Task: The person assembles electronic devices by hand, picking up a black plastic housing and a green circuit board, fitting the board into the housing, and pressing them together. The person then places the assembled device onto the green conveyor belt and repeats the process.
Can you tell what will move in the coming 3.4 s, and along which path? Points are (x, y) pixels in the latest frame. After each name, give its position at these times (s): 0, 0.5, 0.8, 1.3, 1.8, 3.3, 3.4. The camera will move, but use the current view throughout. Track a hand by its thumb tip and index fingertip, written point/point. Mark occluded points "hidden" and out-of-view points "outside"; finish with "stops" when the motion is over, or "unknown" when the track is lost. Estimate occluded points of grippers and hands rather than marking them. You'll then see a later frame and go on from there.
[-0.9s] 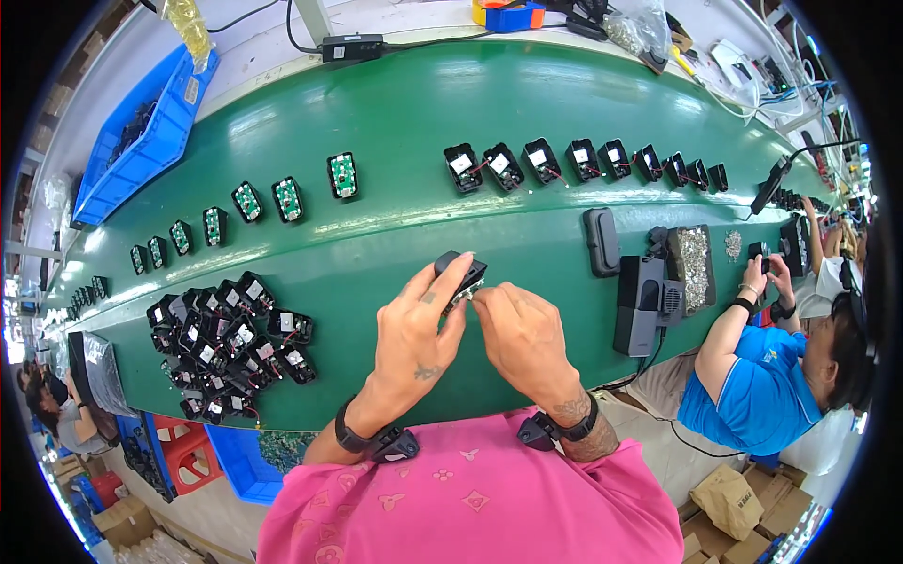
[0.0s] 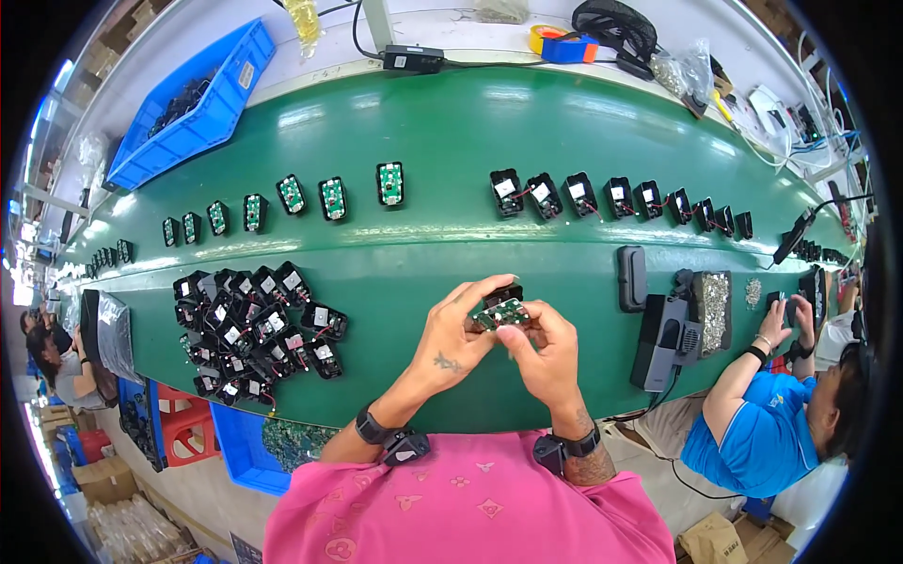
black plastic housing: (502, 300) (517, 313) (507, 300) (510, 315) (521, 314) (478, 248) (473, 237)
green circuit board: (502, 314) (521, 336) (513, 323) (509, 322) (521, 314) (479, 248) (474, 237)
left hand: (502, 333)/(509, 281) (510, 328)/(527, 291) (492, 320)/(503, 268) (504, 327)/(510, 288) (510, 310)/(515, 283) (463, 265)/(449, 242) (450, 263)/(433, 239)
right hand: (508, 321)/(512, 319) (521, 324)/(532, 342) (517, 324)/(529, 340) (516, 323)/(524, 340) (528, 316)/(532, 275) (487, 244)/(484, 219) (479, 232)/(479, 208)

